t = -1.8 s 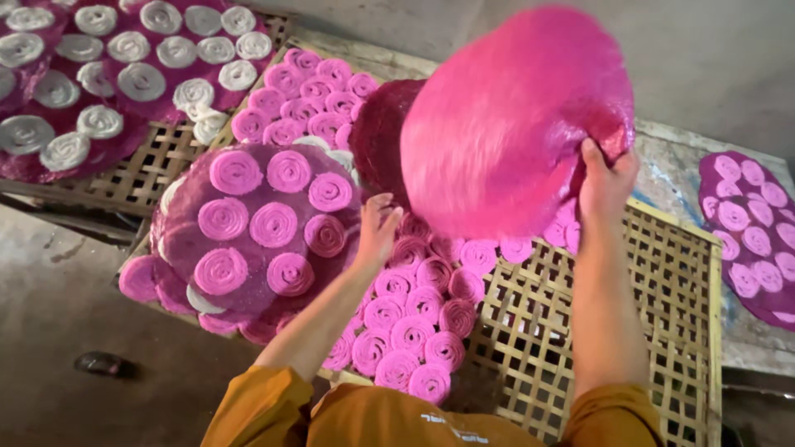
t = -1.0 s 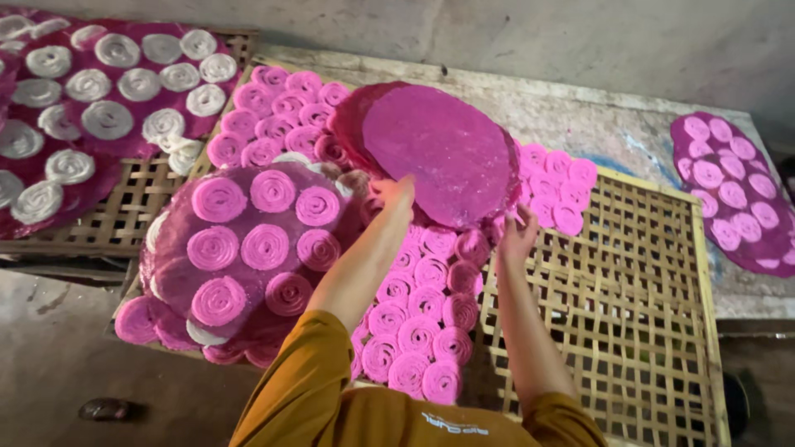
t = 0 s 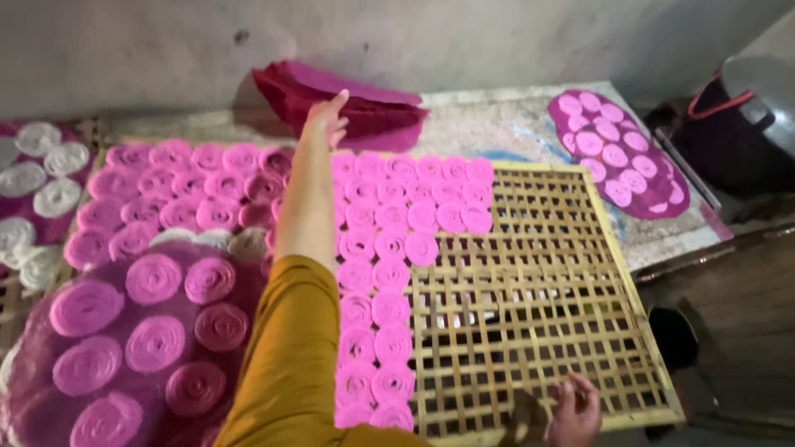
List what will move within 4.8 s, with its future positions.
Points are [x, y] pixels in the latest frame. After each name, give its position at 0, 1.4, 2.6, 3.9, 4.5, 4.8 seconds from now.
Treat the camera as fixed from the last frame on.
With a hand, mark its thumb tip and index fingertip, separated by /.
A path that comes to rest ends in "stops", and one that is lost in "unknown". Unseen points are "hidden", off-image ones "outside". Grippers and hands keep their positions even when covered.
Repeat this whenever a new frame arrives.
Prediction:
round pink mesh sheet: [354, 89] [367, 135] stops
stack of dark pink mesh sheets: [338, 109] [377, 167] stops
round pink mesh sheet: [139, 354] [309, 345] [360, 367] stops
pink dough coil: [220, 327] hidden [435, 256] [437, 284] stops
pink dough coil: [195, 389] hidden [442, 383] [449, 379] [453, 336] [456, 263]
left hand: [344, 92]/[331, 103] [361, 374]/[368, 366] [426, 380]/[422, 364] [437, 375]/[437, 365] [419, 337]/[411, 320] [360, 306]/[354, 291]
right hand: [567, 382]/[569, 372] [516, 333]/[514, 326] [432, 248]/[434, 236] [458, 372]/[445, 359] [457, 320]/[453, 308] [461, 252]/[459, 244]

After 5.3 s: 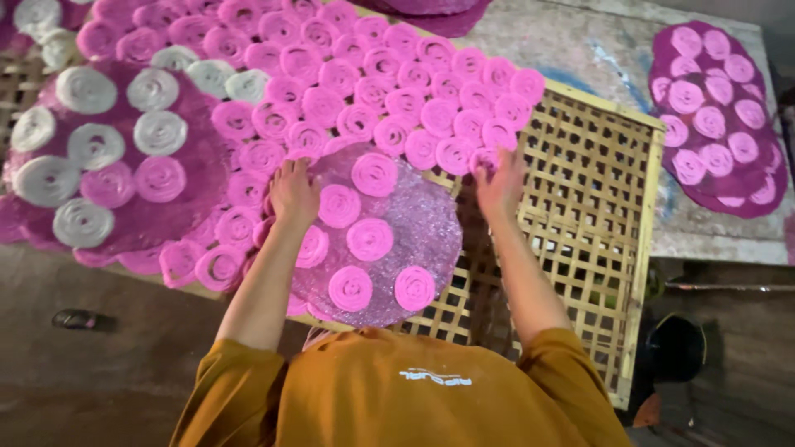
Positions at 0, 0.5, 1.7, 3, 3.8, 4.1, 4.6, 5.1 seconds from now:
round pink mesh sheet: [366, 236] [367, 239] [304, 215] [304, 215] [280, 197] [287, 214] [259, 199] [252, 198]
pink dough coil: [309, 246] [315, 257] [245, 259] [245, 259] [225, 238] [222, 263] [211, 256] [206, 251]
pink dough coil: [338, 205] [350, 214] [255, 206] [255, 206] [238, 185] [243, 211] [421, 222] [423, 217]
pink dough coil: [374, 174] [408, 143] [411, 181] stops
pink dough coil: [350, 288] [360, 299] [317, 276] [317, 276] [285, 256] [278, 278] [270, 260] [279, 265]
pink dough coil: [369, 238] [380, 246] [340, 226] [475, 210] [447, 201] stops
pink dough coil: [414, 288] [425, 291] [381, 233] [441, 189] stops
left hand: [317, 181]/[307, 161] [333, 175]/[325, 169] [359, 235]/[355, 218] [323, 238]/[325, 211] [203, 181]/[177, 163] [234, 198]/[235, 181] [187, 194]/[134, 174] [300, 254]/[294, 240]
right hand: [474, 171]/[489, 154] [415, 158]/[414, 153] [401, 222]/[385, 223] [481, 209]/[484, 195] [372, 207]/[373, 190] [266, 220]/[274, 191] [429, 221]/[433, 215] [426, 221]/[443, 201]

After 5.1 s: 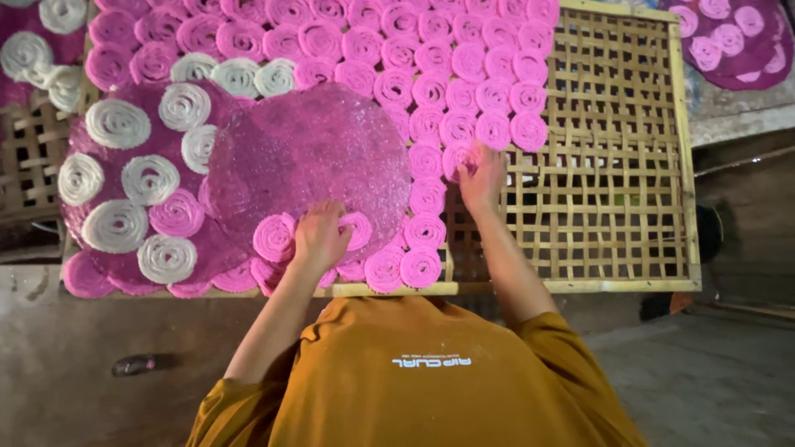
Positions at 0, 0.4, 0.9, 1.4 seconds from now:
pink dough coil: [352, 231] [425, 232] [447, 193] [447, 189]
left hand: [351, 223]/[342, 210] [383, 242]/[373, 219] [266, 242]/[244, 224] [286, 238]/[269, 214]
right hand: [462, 164]/[476, 140] [444, 223]/[430, 219] [452, 196]/[456, 179] [444, 200]/[452, 182]

